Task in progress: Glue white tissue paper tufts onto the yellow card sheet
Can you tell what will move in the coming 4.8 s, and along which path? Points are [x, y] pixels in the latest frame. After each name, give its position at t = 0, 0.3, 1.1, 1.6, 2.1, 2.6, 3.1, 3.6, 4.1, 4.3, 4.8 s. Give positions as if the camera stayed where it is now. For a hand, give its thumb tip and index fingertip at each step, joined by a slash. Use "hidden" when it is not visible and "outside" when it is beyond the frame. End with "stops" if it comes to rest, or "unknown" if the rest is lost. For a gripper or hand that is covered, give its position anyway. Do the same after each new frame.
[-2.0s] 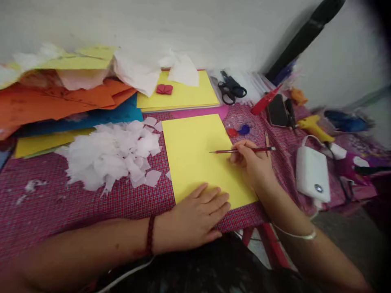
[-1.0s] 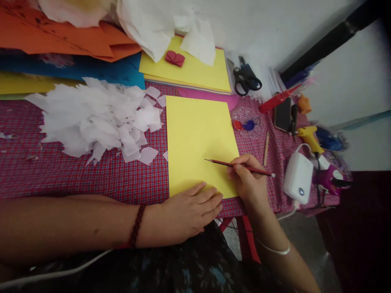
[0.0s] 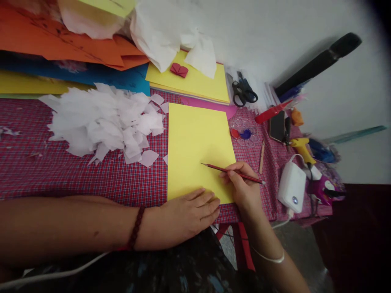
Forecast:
red pencil: [233, 173] [232, 173] [233, 174] [233, 174] [233, 174] [234, 174] [265, 134] [233, 129] [239, 128] [242, 131] [233, 127]
left hand: [206, 223]/[219, 212] [206, 222]/[219, 211] [206, 224]/[219, 212] [206, 224]/[219, 212] [206, 223]/[219, 211] [205, 225]/[219, 212] [206, 225]/[219, 212] [206, 226]/[219, 213] [204, 226]/[219, 211] [201, 229]/[218, 211] [201, 230]/[220, 211]
right hand: [228, 170]/[229, 172] [227, 171]/[228, 172] [227, 171]/[228, 173] [227, 171]/[229, 172] [227, 171]/[228, 172] [227, 172]/[227, 173] [259, 133]/[261, 132] [233, 126]/[231, 128] [238, 122]/[237, 127] [246, 116]/[238, 129] [237, 120]/[231, 126]

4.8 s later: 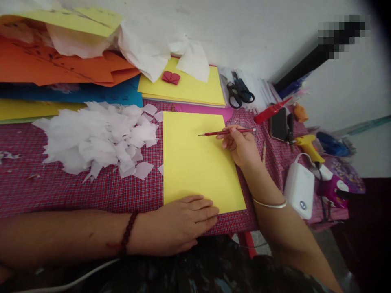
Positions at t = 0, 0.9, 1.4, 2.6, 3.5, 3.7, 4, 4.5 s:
red pencil: [227, 133] [223, 135] [224, 133] [227, 133] [217, 132] [219, 135] [221, 137] [220, 139]
right hand: [230, 125]/[226, 130] [224, 130]/[222, 133] [227, 128]/[222, 131] [228, 130]/[226, 131] [218, 129]/[215, 130] [220, 130]/[219, 133] [220, 132]/[221, 135] [219, 132]/[219, 138]

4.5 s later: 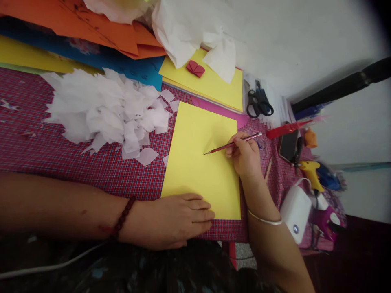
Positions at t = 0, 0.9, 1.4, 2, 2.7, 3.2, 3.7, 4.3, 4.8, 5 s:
red pencil: [233, 144] [232, 144] [233, 138] [247, 149] [254, 174] [251, 174] [250, 173] [249, 172] [257, 172] [252, 174]
right hand: [233, 136]/[232, 143] [232, 138]/[231, 143] [236, 134]/[234, 136] [247, 137]/[248, 145] [253, 166]/[249, 171] [251, 165]/[247, 171] [250, 166]/[245, 170] [248, 167]/[245, 171] [261, 166]/[256, 170] [253, 167]/[248, 171]

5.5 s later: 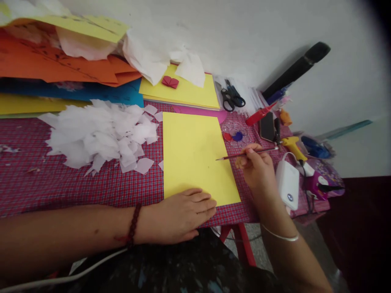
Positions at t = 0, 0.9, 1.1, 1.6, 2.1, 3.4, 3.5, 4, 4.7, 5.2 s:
red pencil: [247, 154] [212, 127] [211, 128] [215, 134] [221, 139] [223, 146] [227, 144] [236, 131] [235, 134] [234, 134]
right hand: [245, 148]/[246, 150] [213, 125]/[214, 126] [212, 126]/[212, 126] [215, 129]/[217, 132] [220, 132]/[221, 136] [220, 139]/[222, 141] [225, 132]/[226, 139] [234, 127]/[235, 130] [230, 132]/[227, 134] [229, 130]/[231, 134]

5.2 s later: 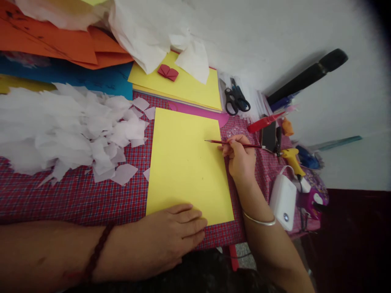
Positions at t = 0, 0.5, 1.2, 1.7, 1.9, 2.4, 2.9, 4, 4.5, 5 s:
red pencil: [235, 144] [235, 143] [233, 143] [232, 146] [230, 149] [225, 155] [230, 145] [286, 138] [261, 143] [284, 174]
left hand: [189, 260]/[208, 237] [189, 259]/[208, 237] [189, 259]/[207, 238] [189, 258]/[206, 238] [189, 258]/[207, 238] [188, 258]/[206, 239] [189, 261]/[206, 239] [187, 261]/[209, 235] [177, 260]/[195, 231] [158, 221]/[173, 199]
right hand: [230, 139]/[231, 143] [230, 139]/[230, 142] [228, 140]/[230, 143] [227, 144]/[228, 147] [225, 147]/[226, 150] [220, 153]/[220, 155] [241, 139]/[237, 144] [290, 128]/[276, 134] [256, 132]/[256, 133] [279, 176]/[274, 171]

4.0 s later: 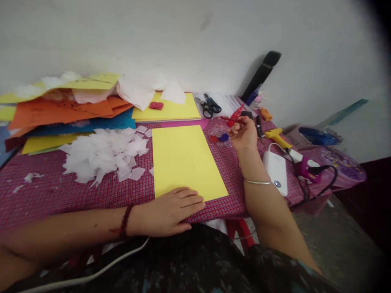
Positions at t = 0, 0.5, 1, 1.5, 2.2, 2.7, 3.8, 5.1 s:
red pencil: [241, 120] [223, 128] [261, 149] [258, 151] hidden hidden [257, 150] [257, 150]
left hand: [192, 229]/[206, 207] [182, 226]/[194, 206] [165, 203]/[175, 188] [167, 201]/[179, 191] [168, 202]/[178, 191] [166, 203]/[178, 190] [130, 173]/[143, 164] [190, 201]/[203, 189]
right hand: [245, 114]/[239, 121] [223, 124]/[223, 125] [261, 152]/[258, 150] [263, 152]/[259, 150] [234, 152]/[232, 153] [226, 156]/[223, 155] [189, 151]/[195, 158] [258, 124]/[254, 127]

